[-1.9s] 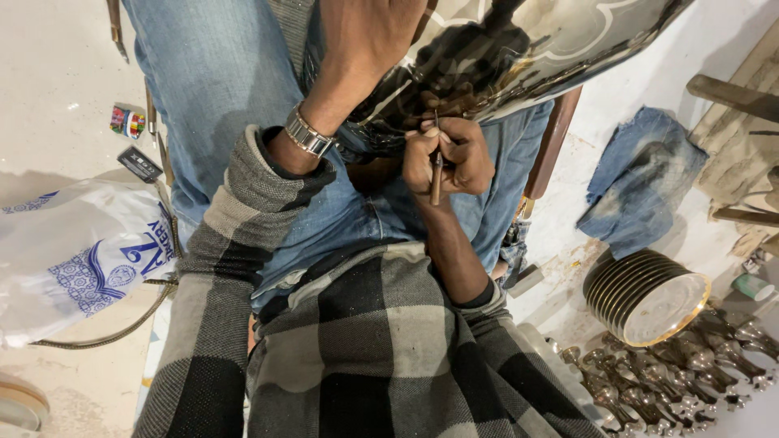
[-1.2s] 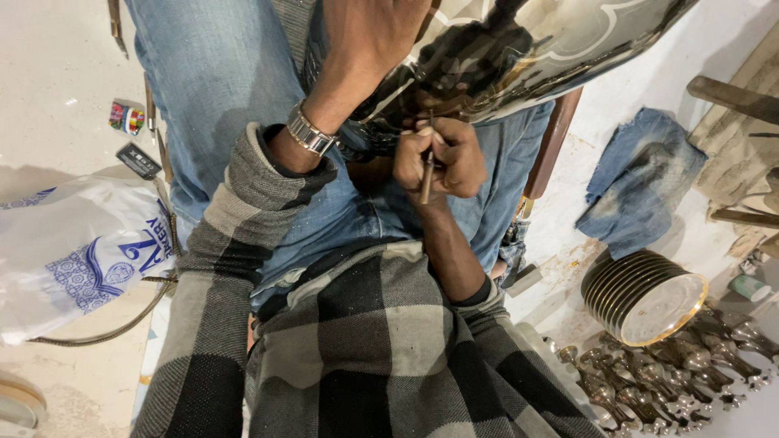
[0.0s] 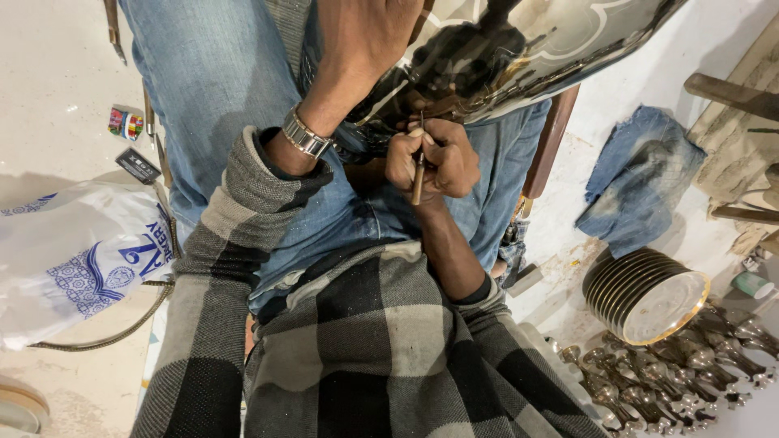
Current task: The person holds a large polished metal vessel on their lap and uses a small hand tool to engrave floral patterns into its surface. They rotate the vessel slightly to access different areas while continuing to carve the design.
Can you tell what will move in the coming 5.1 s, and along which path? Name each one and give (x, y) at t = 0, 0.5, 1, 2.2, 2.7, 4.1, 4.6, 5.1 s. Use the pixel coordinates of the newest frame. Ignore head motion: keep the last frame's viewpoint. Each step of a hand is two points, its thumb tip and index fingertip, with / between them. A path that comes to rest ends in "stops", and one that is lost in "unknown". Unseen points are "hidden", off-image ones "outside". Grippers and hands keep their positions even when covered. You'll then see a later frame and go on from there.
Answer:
large polished metal vase with floral pattern: (483, 43) (483, 41) (482, 41) outside outside outside outside outside
small wooden-handled engraving tool: (419, 164) (418, 165) (409, 165) (657, 49) (656, 2) outside outside (618, 5)
left hand: (426, 12)/(416, 29) outside/(401, 21) outside/(397, 19) outside outside outside outside outside
right hand: (420, 127)/(429, 153) (418, 126)/(429, 148) (410, 127)/(419, 144) outside/(673, 0) outside outside outside outside

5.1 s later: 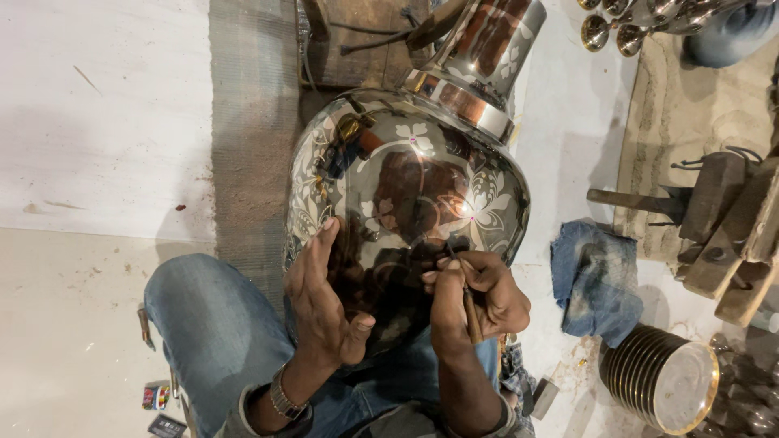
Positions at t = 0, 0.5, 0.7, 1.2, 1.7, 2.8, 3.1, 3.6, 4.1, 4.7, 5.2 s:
large polished metal vase with floral pattern: (407, 207) (403, 203) (402, 201) (395, 202) (384, 202) (367, 211) (358, 212) (353, 216) (352, 214) (343, 225) (332, 241)
small wooden-handled engraving tool: (467, 299) (460, 299) (457, 299) (453, 295) (453, 295) (460, 298) (461, 297) (464, 304) (469, 306) (460, 281) (453, 253)
left hand: (366, 312)/(314, 234) (361, 319)/(309, 236) (363, 319)/(309, 237) (359, 322)/(306, 236) (356, 323)/(305, 236) (344, 334)/(294, 234) (344, 335)/(296, 235) (347, 336)/(299, 238) (350, 334)/(302, 236) (353, 337)/(302, 239) (350, 342)/(295, 245)
right hand: (462, 257)/(460, 272) (453, 251)/(451, 277) (449, 256)/(451, 279) (436, 251)/(445, 272) (427, 261)/(441, 275) (431, 270)/(450, 290) (426, 260)/(449, 276) (438, 274)/(458, 287) (440, 278)/(455, 292) (434, 275)/(434, 275) (435, 271)/(439, 266)

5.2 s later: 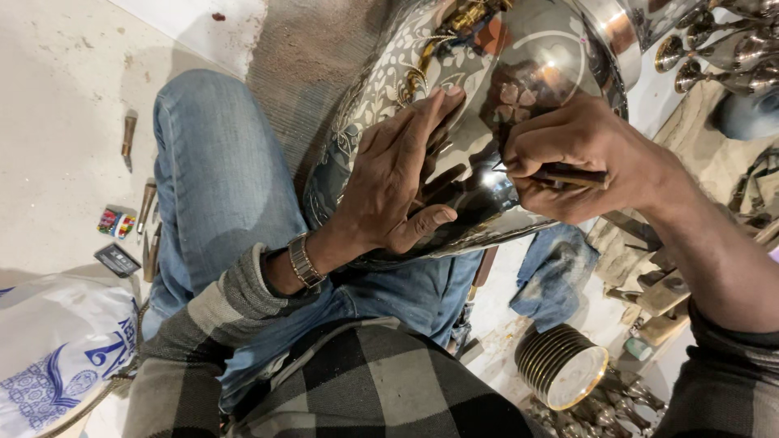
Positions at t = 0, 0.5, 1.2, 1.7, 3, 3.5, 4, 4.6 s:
large polished metal vase with floral pattern: (484, 103) (482, 101) (485, 105) (508, 105) (496, 111) (487, 113) (481, 111) (478, 113)
small wooden-handled engraving tool: (560, 175) (560, 181) (571, 192) (510, 235) (496, 232) (506, 227) (515, 225) (524, 232)
right hand: (528, 188)/(537, 184) (526, 199)/(540, 195) (534, 205)/(562, 201) (501, 192)/(504, 205) (489, 189)/(498, 214) (481, 204)/(500, 209) (492, 214)/(510, 218) (503, 219)/(519, 228)

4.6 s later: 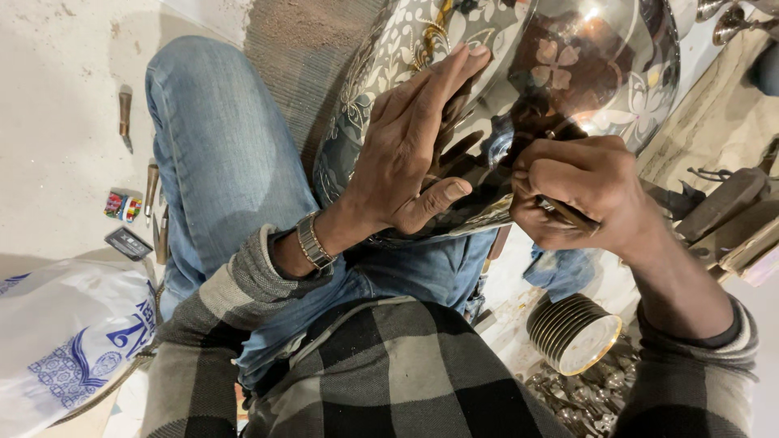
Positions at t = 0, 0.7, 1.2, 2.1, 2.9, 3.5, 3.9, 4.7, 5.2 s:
large polished metal vase with floral pattern: (514, 68) (514, 71) (510, 75) (508, 82) (523, 99) (527, 103) (533, 114) (534, 108) (536, 108)
small wooden-handled engraving tool: (555, 204) (526, 224) (528, 227) (531, 240) (491, 252) (504, 254) (469, 249) stops
left hand: (466, 187)/(444, 63) (470, 191)/(448, 67) (469, 190)/(457, 63) (471, 189)/(460, 64) (470, 197)/(460, 71) (467, 195)/(461, 70) (466, 191)/(453, 72) (467, 199)/(457, 71) (471, 196)/(460, 70)
right hand: (531, 191)/(549, 201) (508, 185)/(529, 209) (502, 190)/(528, 216) (509, 210)/(522, 225) (493, 211)/(495, 244) (510, 221)/(514, 227) (480, 221)/(478, 231) (476, 214)/(472, 225) (479, 208)/(475, 217)

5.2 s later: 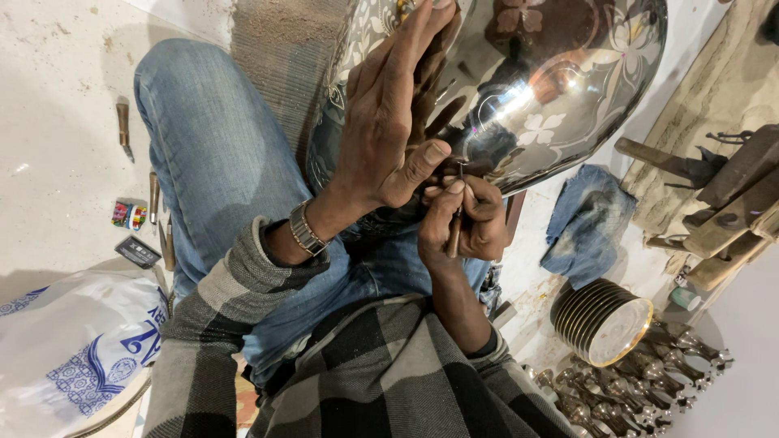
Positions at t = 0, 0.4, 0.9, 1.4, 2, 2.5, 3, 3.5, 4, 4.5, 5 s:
large polished metal vase with floral pattern: (497, 43) (495, 42) (494, 38) (490, 28) (507, 30) (532, 57) (492, 64) (507, 67) (511, 56) (510, 89) (499, 94)
small wooden-handled engraving tool: (456, 218) (455, 217) (451, 215) (453, 216) (509, 192) (616, 169) (676, 164) (643, 146) (604, 134) stops
left hand: (440, 148)/(415, 17) (442, 147)/(418, 17) (444, 145)/(417, 13) (445, 144)/(415, 15) (441, 139)/(423, 4) (423, 85)/outside outside outside outside outside outside
right hand: (463, 173)/(461, 185) (459, 174)/(458, 191) (449, 169)/(456, 198) (438, 173)/(455, 200) (500, 185)/(503, 182) (623, 133)/(615, 145) (686, 161)/(679, 171) (651, 141)/(640, 155) (615, 135)/(604, 135) (613, 130)/(603, 138) (611, 128)/(604, 135)

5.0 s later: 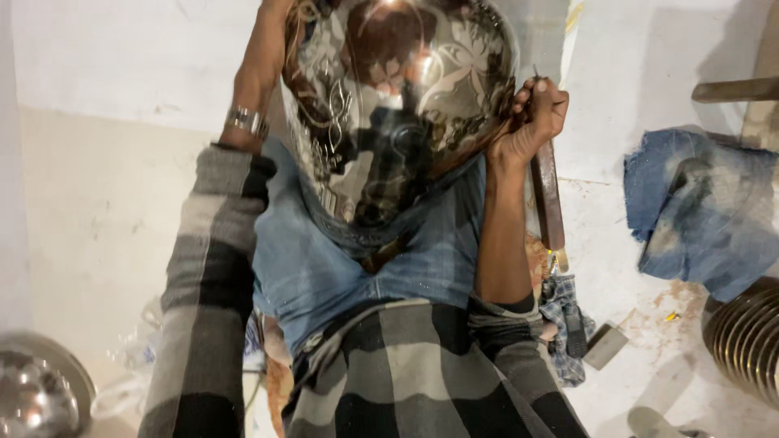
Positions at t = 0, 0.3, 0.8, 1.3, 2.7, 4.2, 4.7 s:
large polished metal vase with floral pattern: (396, 97) (392, 94) (392, 79) (391, 73) (383, 53) stops
small wooden-handled engraving tool: (539, 88) (518, 149) (482, 119) (481, 119) outside (488, 12) (489, 20)
right hand: (546, 81)/(546, 91) (510, 115)/(512, 125) (472, 81)/(472, 97) (473, 84)/(469, 98) outside (452, 9)/(492, 6) (453, 17)/(491, 13)

